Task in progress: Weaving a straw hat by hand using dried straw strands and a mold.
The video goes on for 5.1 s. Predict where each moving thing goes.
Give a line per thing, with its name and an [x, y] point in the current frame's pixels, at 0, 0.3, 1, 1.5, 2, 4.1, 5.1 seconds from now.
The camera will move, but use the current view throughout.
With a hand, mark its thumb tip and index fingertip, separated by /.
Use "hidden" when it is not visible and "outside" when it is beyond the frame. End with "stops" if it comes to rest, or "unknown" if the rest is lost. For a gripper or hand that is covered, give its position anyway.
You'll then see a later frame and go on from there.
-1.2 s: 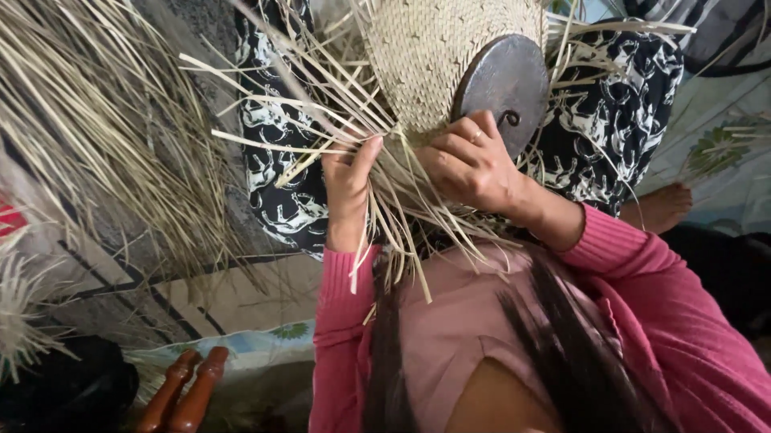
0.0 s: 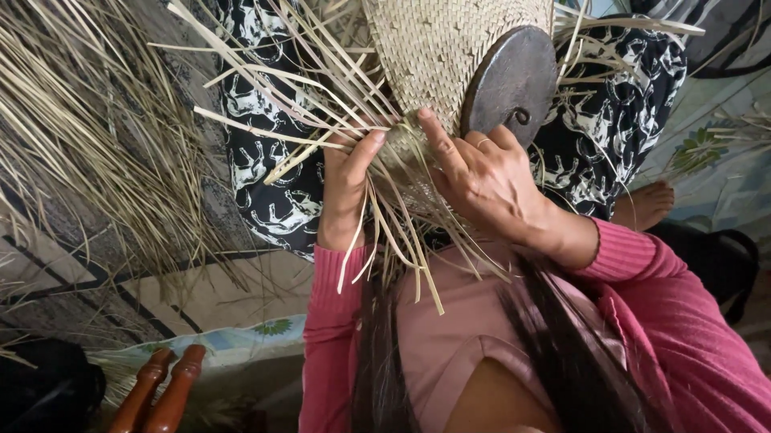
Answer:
partly woven straw hat on mold: [452, 75] [452, 74] [454, 78] [444, 96] [453, 90] [459, 124] [475, 108]
left hand: [383, 140]/[391, 126] [382, 138]/[388, 130] [382, 138]/[387, 127] [383, 138]/[382, 148] [383, 136]/[385, 132] [393, 130]/[395, 126] [410, 113]/[403, 95]
right hand: [440, 158]/[427, 108] [438, 159]/[423, 114] [430, 168]/[415, 130] [456, 47]/[474, 79] [404, 136]/[391, 126] [460, 277]/[396, 166] [428, 142]/[426, 140]

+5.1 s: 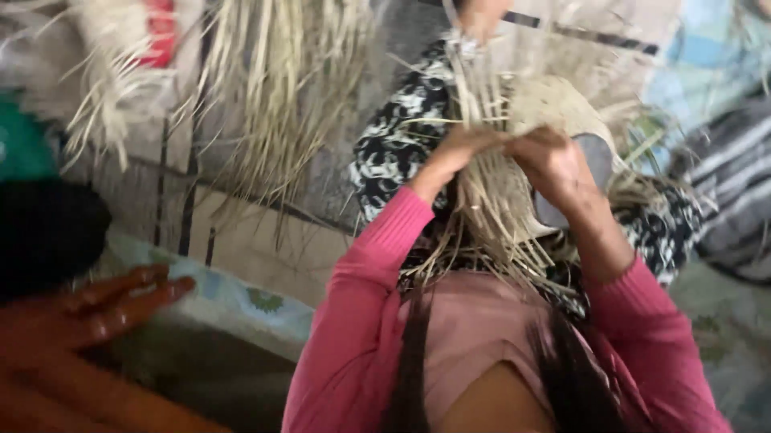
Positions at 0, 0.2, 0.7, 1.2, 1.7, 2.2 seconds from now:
partly woven straw hat on mold: [548, 150] [543, 150] [533, 161] [534, 152] [535, 148] [550, 151]
left hand: [502, 141]/[498, 134] [502, 143]/[495, 137] [505, 141]/[507, 146] [513, 148]/[503, 130] [502, 136]/[490, 133] [489, 128]/[478, 144]
right hand: [512, 156]/[510, 155] [501, 161]/[502, 165] [515, 122]/[517, 129] [518, 139]/[529, 138] [535, 141]/[543, 142] [557, 153]/[568, 180]

